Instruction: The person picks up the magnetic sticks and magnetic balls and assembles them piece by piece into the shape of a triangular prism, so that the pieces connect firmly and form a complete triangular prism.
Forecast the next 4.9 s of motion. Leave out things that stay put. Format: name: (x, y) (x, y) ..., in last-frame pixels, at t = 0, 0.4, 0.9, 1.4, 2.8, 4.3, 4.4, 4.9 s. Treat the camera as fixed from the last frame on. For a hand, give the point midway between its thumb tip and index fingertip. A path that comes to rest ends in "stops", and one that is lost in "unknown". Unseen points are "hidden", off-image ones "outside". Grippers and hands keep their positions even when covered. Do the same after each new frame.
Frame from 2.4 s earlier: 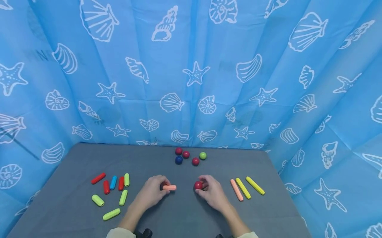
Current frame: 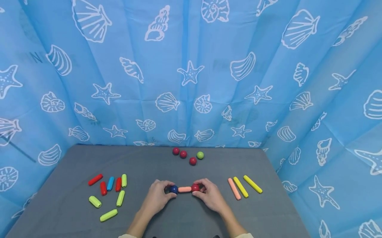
short peach magnetic stick: (185, 189) (185, 189) (185, 189) (185, 189) (180, 190) (178, 182) (176, 179) (177, 177)
red magnetic ball: (195, 188) (195, 189) (196, 188) (195, 188) (190, 191) (175, 192) (172, 189) (172, 189)
dark blue magnetic ball: (174, 190) (173, 189) (173, 189) (173, 189) (168, 187) (180, 172) stops
lime green magnetic stick: (124, 180) (124, 180) (127, 178) (161, 170) (173, 179) (188, 177) stops
red magnetic ball: (193, 161) (193, 161) (193, 161) (193, 161) (191, 161) (197, 182) stops
left hand: (179, 190) (167, 182) (134, 177) (164, 170) (176, 186) (181, 192) (177, 190) (129, 192)
right hand: (196, 188) (197, 188) (197, 189) (197, 188) (194, 162) (199, 183) stops

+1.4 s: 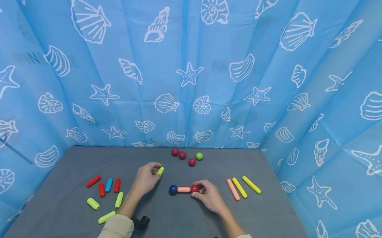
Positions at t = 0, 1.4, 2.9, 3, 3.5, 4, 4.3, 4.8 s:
short peach magnetic stick: (184, 190) (179, 191) (177, 183) (175, 180) stops
red magnetic ball: (195, 189) (189, 192) (175, 193) (171, 190) (171, 190) (171, 190) hidden hidden
dark blue magnetic ball: (173, 190) (167, 189) (179, 173) stops
lime green magnetic stick: (160, 171) (173, 180) (188, 178) stops
red magnetic ball: (192, 162) (190, 162) (197, 183) stops
lime green magnetic stick: (119, 200) (119, 200) (119, 200) (119, 200) (119, 197) (141, 183) (178, 182) (185, 186)
left hand: (164, 171) (176, 187) (180, 193) (176, 191) (128, 194) (146, 187) (181, 184) (187, 186)
right hand: (196, 189) (193, 163) (198, 184) stops

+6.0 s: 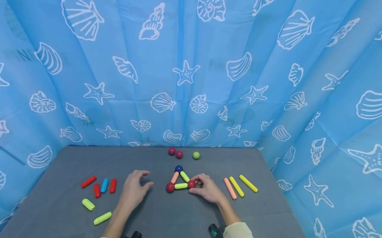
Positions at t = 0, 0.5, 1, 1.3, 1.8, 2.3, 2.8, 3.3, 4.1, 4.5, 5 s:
short peach magnetic stick: (174, 177) (174, 177) (174, 177) (174, 177) (174, 177) (174, 177) (174, 177) (174, 177) (178, 175) (185, 175) (187, 173)
red magnetic ball: (170, 188) (170, 188) (170, 188) (170, 188) (170, 188) (170, 188) (170, 188) (169, 183) (168, 175) (176, 170) (178, 168)
dark blue magnetic ball: (178, 169) (178, 169) (178, 169) (178, 169) (178, 169) (178, 169) (178, 169) (178, 169) (189, 175) (195, 180) (194, 180)
lime green magnetic stick: (185, 177) (185, 177) (185, 177) (185, 177) (185, 177) (185, 177) (185, 177) (185, 177) (183, 183) (184, 184) (187, 182)
red magnetic ball: (192, 184) (191, 186) (191, 185) (192, 185) (192, 184) (193, 183) (191, 185) (192, 185) (177, 192) (174, 190) (176, 188)
lime green magnetic stick: (181, 186) (181, 186) (181, 186) (181, 186) (181, 186) (181, 186) (181, 186) (181, 186) (173, 183) (176, 179) (176, 179)
red magnetic stick: (113, 186) (118, 183) (160, 176) (171, 182) (172, 184) (172, 184) (172, 184) (171, 179) (169, 171) (177, 166) (179, 165)
red magnetic ball: (171, 151) (171, 151) (171, 151) (171, 151) (171, 151) (172, 151) (165, 158) (172, 177) (169, 165) (178, 160) (180, 158)
left hand: (155, 180) (127, 183) (166, 176) (178, 181) (172, 157) (177, 152) (172, 158) (179, 178) (177, 188) (174, 190) (118, 215)
right hand: (194, 186) (194, 186) (194, 186) (194, 186) (193, 186) (194, 186) (194, 185) (194, 185) (196, 178) stops

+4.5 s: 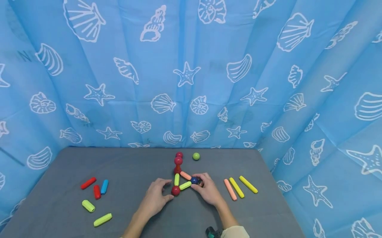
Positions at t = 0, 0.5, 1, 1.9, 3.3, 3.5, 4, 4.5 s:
short peach magnetic stick: (186, 176) (188, 174) (188, 174) (188, 174) (188, 174) (188, 174) (189, 173) (179, 171)
red magnetic ball: (177, 171) (179, 169) (179, 169) (179, 169) (179, 169) (179, 169) (181, 169) (172, 180)
dark blue magnetic ball: (195, 180) (195, 181) (195, 181) (200, 176) (200, 176) (200, 177) (199, 177) (181, 166)
lime green magnetic stick: (185, 185) (188, 183) (188, 183) (188, 183) (188, 183) (188, 183) (193, 179) (186, 173)
red magnetic ball: (175, 191) (178, 189) (178, 189) (178, 189) (178, 189) (178, 189) (182, 188) (192, 181)
red magnetic stick: (178, 167) (180, 166) (180, 166) (180, 166) (180, 166) (180, 166) (181, 165) (174, 177)
red magnetic ball: (178, 161) (181, 159) (181, 159) (181, 159) (181, 159) (181, 159) (182, 159) (174, 171)
lime green magnetic stick: (102, 219) (104, 218) (154, 185) (182, 182) (182, 182) (182, 182) (182, 185) (193, 178)
red magnetic ball: (179, 155) (179, 155) (179, 155) (179, 155) (182, 177) (182, 177) (181, 178) (195, 173)
left hand: (174, 190) (119, 216) (160, 187) (175, 159) (187, 176) (181, 168) (185, 168) (178, 182)
right hand: (195, 180) (196, 181) (196, 182) (200, 176) (201, 176) (201, 176) (184, 189) (197, 181)

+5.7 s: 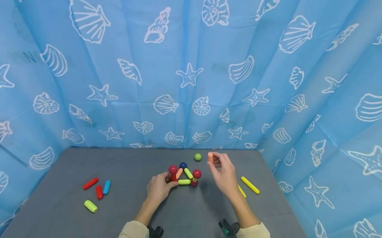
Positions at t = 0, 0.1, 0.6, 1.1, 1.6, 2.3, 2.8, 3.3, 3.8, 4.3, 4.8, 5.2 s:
long peach magnetic stick: (211, 158) (203, 156) (183, 171) (183, 175) (187, 176) (187, 177) (187, 177) (187, 177) (187, 177) (187, 177) (187, 177) (183, 176)
light blue magnetic stick: (107, 187) (107, 187) (107, 187) (107, 187) (107, 187) (107, 187) (115, 176) (177, 159) (188, 169) stops
left hand: (179, 183) (179, 183) (179, 182) (180, 182) (180, 182) (112, 179) (121, 175) (181, 158) (193, 166) (193, 168) (181, 171) (181, 182)
right hand: (212, 161) (205, 157) (187, 172) (187, 172) (196, 179) (195, 180) (196, 180) (196, 180) (195, 180) (195, 179) (195, 181) (191, 185)

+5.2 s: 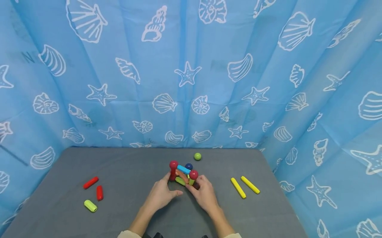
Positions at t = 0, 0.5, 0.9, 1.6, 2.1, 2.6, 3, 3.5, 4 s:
short peach magnetic stick: (186, 171) (186, 177) (186, 182) stops
red magnetic ball: (172, 178) (181, 176) (189, 174) (193, 174) stops
dark blue magnetic ball: (189, 167) (194, 184) (182, 192) stops
lime green magnetic stick: (186, 178) (184, 186) (176, 184) stops
red magnetic stick: (173, 173) (182, 171) (190, 169) (194, 170) stops
red magnetic ball: (174, 165) (181, 160) (191, 163) (195, 165) stops
lime green magnetic stick: (192, 182) (175, 187) (170, 173) (173, 171) stops
red magnetic ball: (193, 175) (176, 180) (170, 167) (173, 164) stops
red magnetic stick: (100, 192) (100, 192) (100, 192) (99, 189) (113, 180) (178, 181) (184, 186) stops
left hand: (180, 182) (182, 179) (175, 173) (112, 182) (119, 177) (183, 181) (188, 185) (177, 172) (179, 175)
right hand: (191, 185) (193, 184) (195, 177) (196, 173) (196, 173) (195, 173) (195, 173) (205, 159) (202, 159)

